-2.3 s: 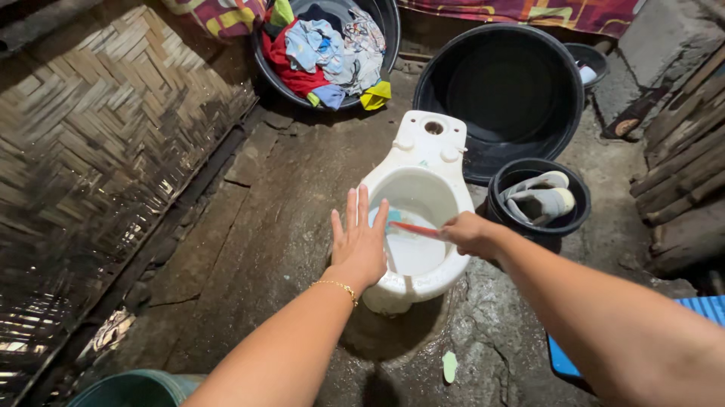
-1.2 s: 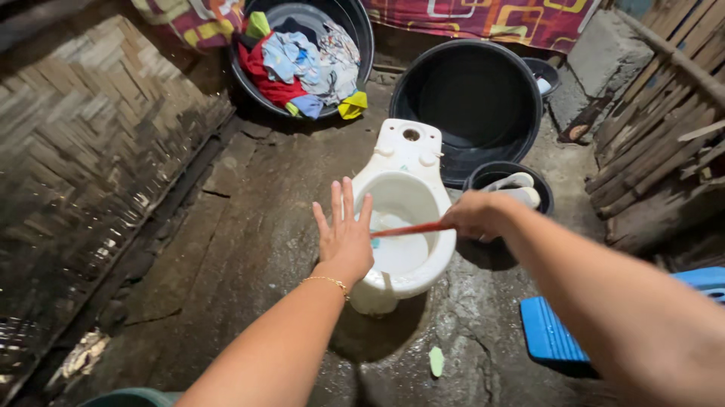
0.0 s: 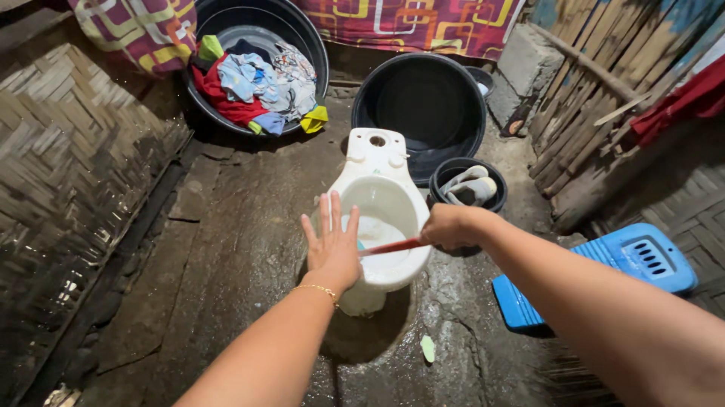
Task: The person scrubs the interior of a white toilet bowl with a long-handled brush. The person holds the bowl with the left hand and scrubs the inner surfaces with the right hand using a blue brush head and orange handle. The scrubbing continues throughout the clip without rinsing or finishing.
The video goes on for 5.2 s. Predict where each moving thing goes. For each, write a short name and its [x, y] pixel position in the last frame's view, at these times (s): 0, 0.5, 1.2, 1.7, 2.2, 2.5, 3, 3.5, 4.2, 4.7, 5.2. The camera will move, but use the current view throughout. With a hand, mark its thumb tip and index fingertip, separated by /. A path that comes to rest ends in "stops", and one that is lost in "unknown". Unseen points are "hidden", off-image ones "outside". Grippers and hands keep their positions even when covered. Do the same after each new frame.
toilet brush with orange handle and blue head: [395, 246] [415, 239] [412, 207] [399, 224] [389, 187] [390, 205] [394, 224] [405, 228] [399, 231] [387, 237] [391, 212]
left hand: [352, 262]/[353, 208] [352, 243]/[360, 197] [334, 238]/[336, 193] [338, 234]/[339, 188] [346, 237]/[345, 189] [340, 238]/[346, 191] [350, 240]/[353, 190] [356, 234]/[356, 189] [349, 239]/[349, 193] [337, 245]/[333, 193] [338, 248]/[338, 197]
right hand: [442, 246]/[440, 246] [446, 244]/[449, 242] [436, 225]/[435, 227] [422, 225]/[423, 230] [408, 190]/[391, 188] [420, 204]/[418, 209] [420, 223]/[420, 226] [428, 230]/[433, 226] [426, 230]/[426, 235] [417, 236]/[416, 227] [434, 217]/[429, 203]

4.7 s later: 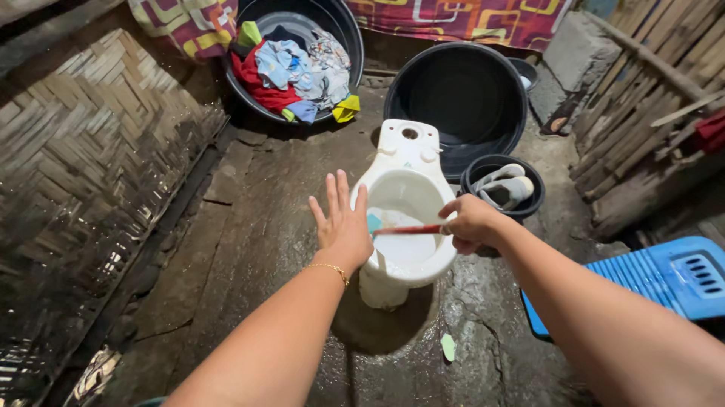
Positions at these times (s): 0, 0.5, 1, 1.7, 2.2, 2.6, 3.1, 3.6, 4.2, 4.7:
toilet brush with orange handle and blue head: [411, 230] [418, 205] [410, 166] [405, 169] [431, 162] [428, 171] [421, 177] [418, 184] [439, 204] [433, 230]
left hand: [361, 235]/[360, 183] [363, 238]/[364, 187] [361, 226]/[356, 174] [379, 212]/[371, 163] [389, 210]/[377, 160] [394, 209]/[387, 158] [392, 210]/[382, 159] [379, 213]/[371, 161] [384, 226]/[374, 173] [395, 252]/[381, 195]
right hand: [443, 230]/[441, 221] [462, 211]/[458, 197] [444, 174]/[446, 168] [449, 169]/[448, 161] [461, 166]/[468, 161] [459, 180]/[460, 176] [459, 189]/[450, 182] [454, 200]/[445, 193] [488, 212]/[470, 205] [484, 238]/[460, 228]

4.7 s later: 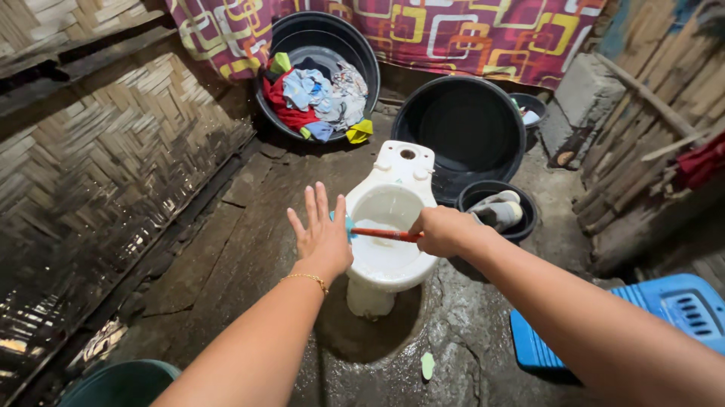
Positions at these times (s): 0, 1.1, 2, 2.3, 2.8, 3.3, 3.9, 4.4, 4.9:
toilet brush with orange handle and blue head: [382, 233] [491, 290] [479, 280] [465, 282] [429, 290] [408, 276] [505, 297] [473, 250] [453, 202]
left hand: [346, 250]/[339, 197] [390, 300]/[382, 242] [403, 298]/[401, 240] [394, 296]/[391, 241] [378, 299]/[374, 241] [371, 296]/[369, 238] [414, 297]/[409, 240] [414, 277]/[406, 221] [387, 234]/[388, 185]
right hand: [426, 245]/[409, 235] [500, 305]/[508, 300] [511, 298]/[510, 291] [503, 295]/[497, 291] [469, 307]/[456, 296] [451, 296]/[437, 288] [531, 314]/[530, 307] [503, 261]/[504, 259] [477, 221]/[476, 220]

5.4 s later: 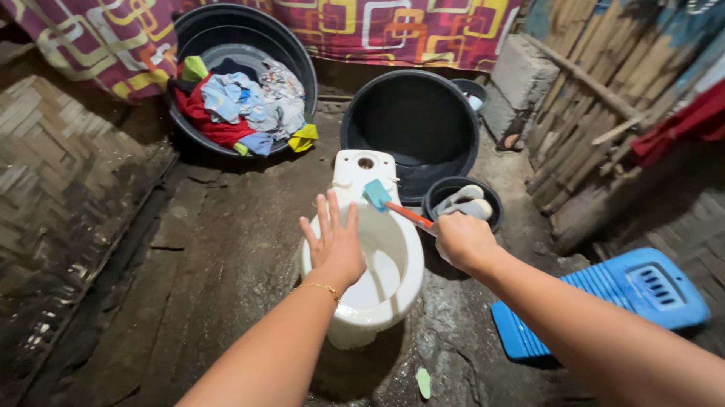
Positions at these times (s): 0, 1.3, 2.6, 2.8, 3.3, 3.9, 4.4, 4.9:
toilet brush with orange handle and blue head: [407, 213] [395, 160] [384, 170] [399, 166] [415, 169] [389, 168] [401, 159] [404, 167]
left hand: [355, 258]/[351, 205] [337, 193]/[333, 144] [344, 185]/[343, 139] [353, 182]/[350, 137] [361, 184]/[357, 137] [347, 183]/[345, 138] stops
right hand: [443, 237]/[435, 233] [413, 179]/[408, 172] [407, 187]/[412, 186] [419, 183]/[424, 185] [437, 176]/[445, 180] [409, 186]/[403, 181] [420, 174]/[411, 168] [422, 186]/[413, 179]

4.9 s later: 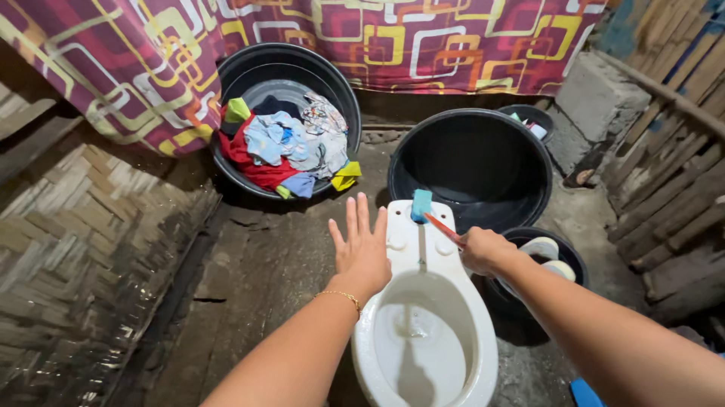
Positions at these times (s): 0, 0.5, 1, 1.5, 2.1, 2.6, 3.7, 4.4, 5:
toilet brush with orange handle and blue head: [442, 227] [436, 228] [443, 217] [425, 221] [416, 216] [421, 230] [440, 230] [471, 247] [457, 270]
left hand: [383, 264]/[378, 208] [383, 265]/[378, 208] [377, 264]/[369, 209] [370, 267]/[362, 212] [372, 257]/[363, 203] [379, 261]/[372, 205] [380, 266]/[371, 211] [407, 274]/[404, 218] [407, 295]/[394, 233]
right hand: [466, 252]/[453, 240] [470, 251]/[457, 242] [477, 231]/[479, 233] [451, 243]/[444, 236] [444, 241]/[432, 228] [457, 242]/[446, 239] [462, 252]/[465, 247] [501, 273]/[502, 268] [488, 290]/[475, 285]

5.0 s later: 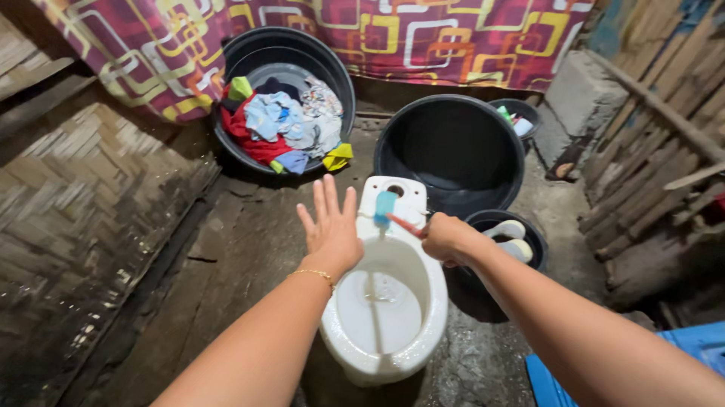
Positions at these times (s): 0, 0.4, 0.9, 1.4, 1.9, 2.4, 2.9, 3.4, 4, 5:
toilet brush with orange handle and blue head: [404, 225] [400, 225] [384, 212] [363, 220] [393, 230] [404, 241] [422, 253] [417, 246] [428, 234] [412, 228]
left hand: [356, 243]/[349, 187] [359, 246]/[350, 190] [329, 244]/[319, 190] [317, 246]/[308, 194] [327, 253]/[323, 198] [339, 256]/[336, 200] [363, 253]/[365, 196] [365, 248]/[362, 189] [373, 255]/[363, 198] [366, 250]/[355, 195]
right hand: [428, 242]/[420, 240] [422, 246]/[415, 240] [408, 228]/[414, 223] [398, 242]/[384, 230] [420, 254]/[418, 248] [444, 277]/[430, 263] [465, 285]/[458, 272] [462, 272]/[453, 259] [466, 253]/[462, 246] [443, 243]/[451, 236]

